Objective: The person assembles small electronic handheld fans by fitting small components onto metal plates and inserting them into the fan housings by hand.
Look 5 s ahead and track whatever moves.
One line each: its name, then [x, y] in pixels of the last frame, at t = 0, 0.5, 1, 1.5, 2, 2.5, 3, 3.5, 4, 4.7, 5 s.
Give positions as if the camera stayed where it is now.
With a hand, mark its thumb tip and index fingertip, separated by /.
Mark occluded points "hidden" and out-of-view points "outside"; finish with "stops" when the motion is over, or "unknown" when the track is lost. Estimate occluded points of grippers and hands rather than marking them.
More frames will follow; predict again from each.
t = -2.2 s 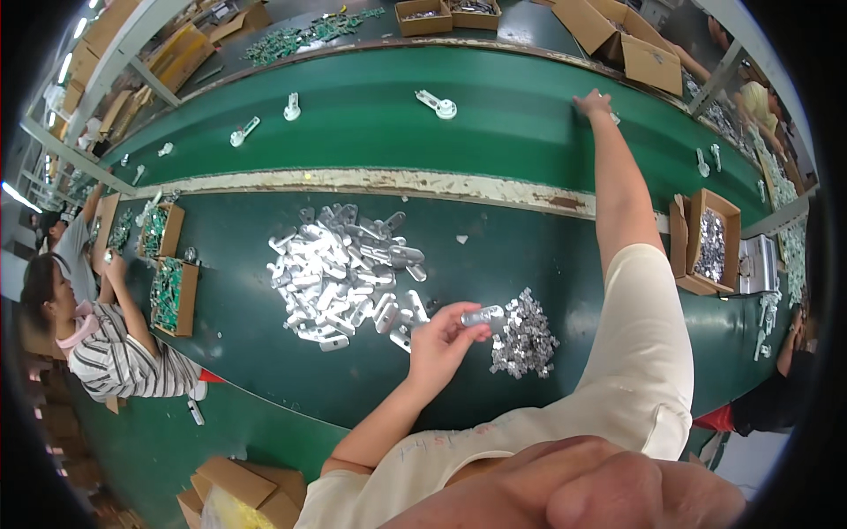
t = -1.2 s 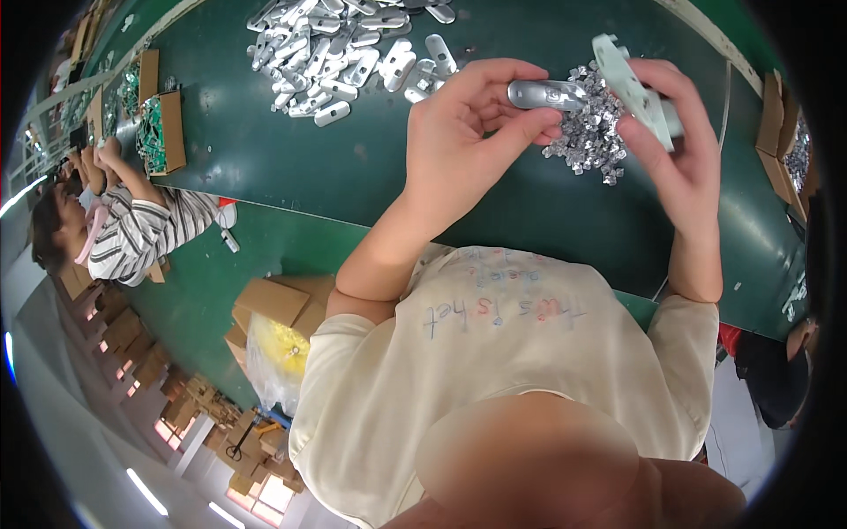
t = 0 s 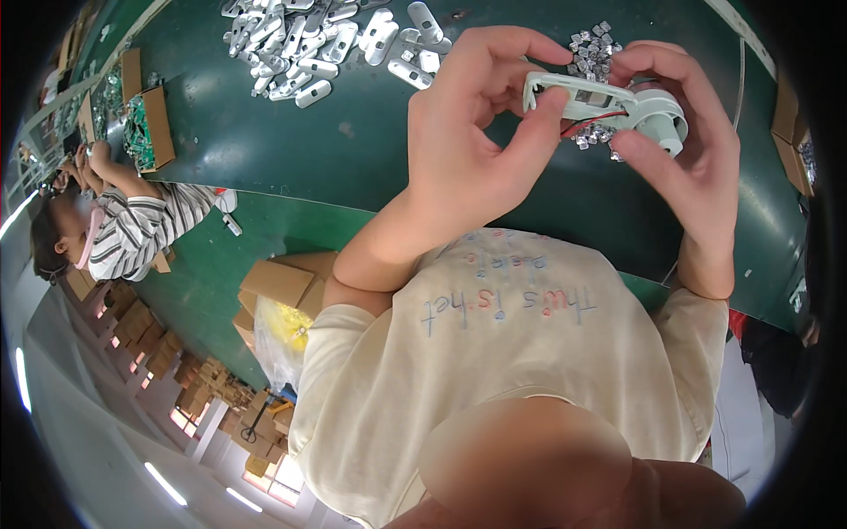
pale green fan housing: [606, 107] [565, 5] hidden hidden hidden hidden hidden hidden hidden hidden hidden
pale green fan housing: hidden hidden hidden hidden hidden hidden hidden hidden [667, 8] [606, 160] [603, 173]
oval silver plate: hidden hidden [499, 64] [510, 57] [524, 47] [562, 90] [562, 67] [521, 33] [561, 68] hidden hidden
small silver square button: hidden hidden hidden hidden [597, 81] [570, 78] [569, 74] [568, 71] [567, 69] hidden hidden
left hand: [557, 96]/[545, 51] [513, 55]/outside [504, 68]/[503, 45] [505, 74]/[508, 57] [507, 44]/[508, 33] [561, 123]/[558, 70] [547, 88]/[547, 45] [513, 48]/[512, 18] [550, 88]/[552, 45] [570, 167]/[581, 121] [575, 173]/[585, 131]
right hand: [615, 139]/[623, 60] [577, 1]/outside unknown

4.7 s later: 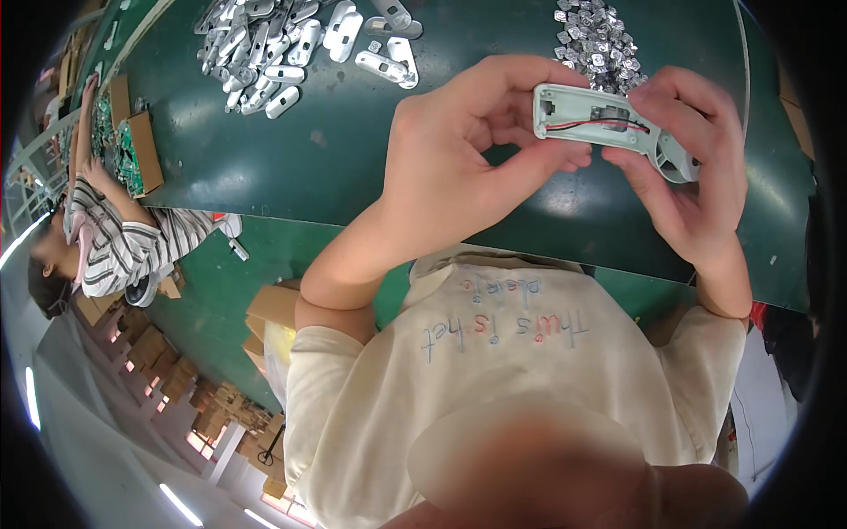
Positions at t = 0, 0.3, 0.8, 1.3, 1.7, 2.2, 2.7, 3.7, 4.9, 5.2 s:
pale green fan housing: [613, 126] [611, 148] [560, 138] hidden hidden hidden hidden hidden hidden hidden
oval silver plate: hidden hidden hidden hidden [376, 7] [463, 52] [514, 83] [538, 90] [540, 107] [540, 110]
small silver square button: hidden hidden hidden hidden [542, 4] [550, 12] [538, 71] hidden [558, 113] [562, 109]
left hand: [568, 142]/[573, 81] [575, 149]/[580, 92] [544, 131]/[511, 73] [397, 3]/outside [367, 18]/outside [461, 51]/[471, 19] [491, 58]/[510, 61] [535, 111]/[549, 96] [528, 136]/[541, 91] [544, 132]/[536, 94]
right hand: [621, 148]/[643, 95] [622, 162]/[645, 119] [601, 151]/[602, 114] unknown

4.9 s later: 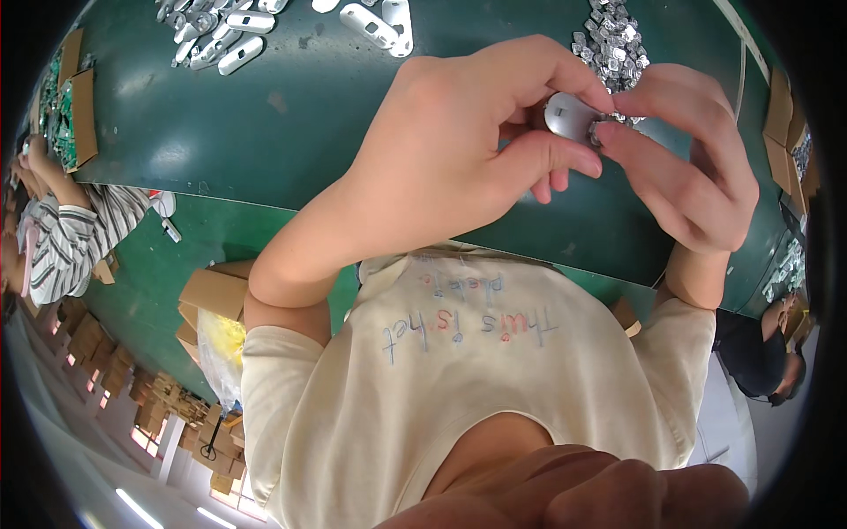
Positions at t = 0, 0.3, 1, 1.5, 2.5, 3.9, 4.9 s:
oval silver plate: [580, 120] [581, 124] [587, 54] [541, 24] outside outside outside
left hand: [558, 146]/[581, 103] [584, 148]/[585, 108] [583, 77]/[587, 32] [541, 41]/[545, 7] [521, 2]/outside [529, 11]/outside outside
right hand: [615, 164]/[615, 126] [609, 141]/[615, 140] [621, 100]/[644, 72] [672, 21]/[689, 5] outside unknown

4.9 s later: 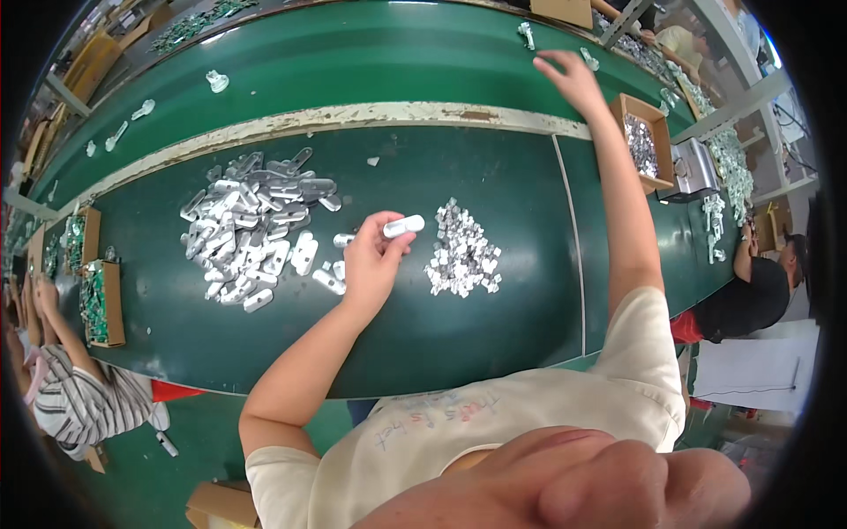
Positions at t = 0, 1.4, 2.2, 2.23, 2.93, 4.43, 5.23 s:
pale green fan housing: [527, 36] [498, 137] [469, 287] [469, 287] [471, 287] hidden hidden
oval silver plate: [404, 226] [413, 242] hidden hidden hidden hidden hidden
oval silver plate: [344, 241] [344, 241] [344, 241] [344, 241] [344, 241] [357, 246] [356, 201]
left hand: [409, 236]/[401, 219] [418, 254]/[410, 234] [439, 301]/[448, 272] [439, 302]/[448, 272] [451, 299]/[449, 271] [347, 244]/[345, 239] [348, 215]/[349, 202]
right hand: [535, 64]/[540, 53] [476, 165]/[471, 141] [482, 296]/[479, 265] [482, 297]/[479, 266] [482, 298]/[477, 272] unknown

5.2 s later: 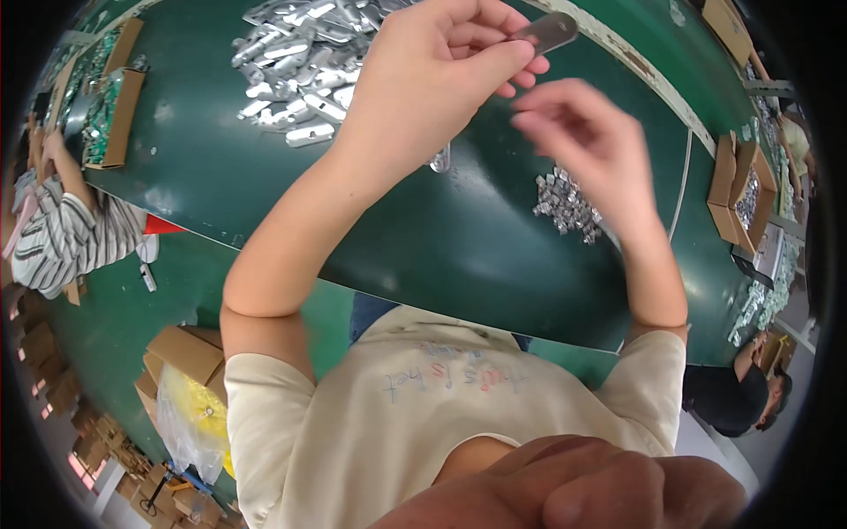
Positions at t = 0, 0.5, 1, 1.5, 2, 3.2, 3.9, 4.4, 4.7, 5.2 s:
pale green fan housing: hidden hidden hidden hidden hidden hidden outside [650, 115] [614, 173] [611, 173]
oval silver plate: [540, 36] [603, 119] [569, 137] [578, 142] [590, 177] [530, 128] [535, 131] [570, 129] hidden hidden
small silver square button: hidden [631, 165] [620, 160] [609, 156] [601, 173] hidden hidden hidden hidden hidden
left hand: [528, 43]/[529, 33] [617, 134]/[609, 88] [582, 152]/[587, 120] [585, 150]/[585, 129] [584, 195]/[598, 164] [533, 136]/[530, 115] [542, 140]/[536, 120] [574, 147]/[571, 116] [592, 184]/[598, 144] [591, 183]/[597, 147]
right hand: [531, 127]/[529, 110] [642, 178]/[641, 149] [646, 179]/[639, 143] [628, 167]/[624, 146] [604, 186]/[615, 162] unknown

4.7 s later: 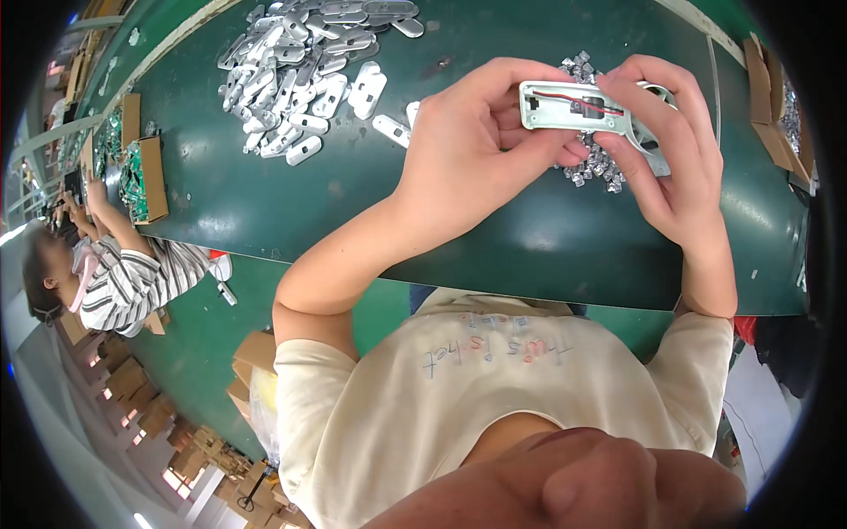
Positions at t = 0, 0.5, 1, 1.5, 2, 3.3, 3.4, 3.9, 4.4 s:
pale green fan housing: [596, 112] [590, 113] [584, 115] [553, 57] hidden hidden hidden hidden hidden
oval silver plate: [393, 130] [393, 130] [393, 130] [393, 130] [405, 133] [518, 71] [512, 74] [497, 63] [486, 58]
left hand: [569, 133]/[568, 83] [564, 133]/[564, 87] [543, 113]/[546, 80] [514, 63]/[488, 26] [392, 140]/[387, 118] [507, 69]/[509, 62] [504, 69]/[504, 63] [486, 58]/[487, 53] [475, 53]/[476, 49]
right hand: [611, 135]/[616, 85] [610, 136]/[609, 87] [593, 146]/[600, 69] [570, 73]/[565, 44] outside [565, 150]/[564, 136] [564, 152]/[562, 138] [557, 150]/[552, 140] [548, 143]/[544, 132]

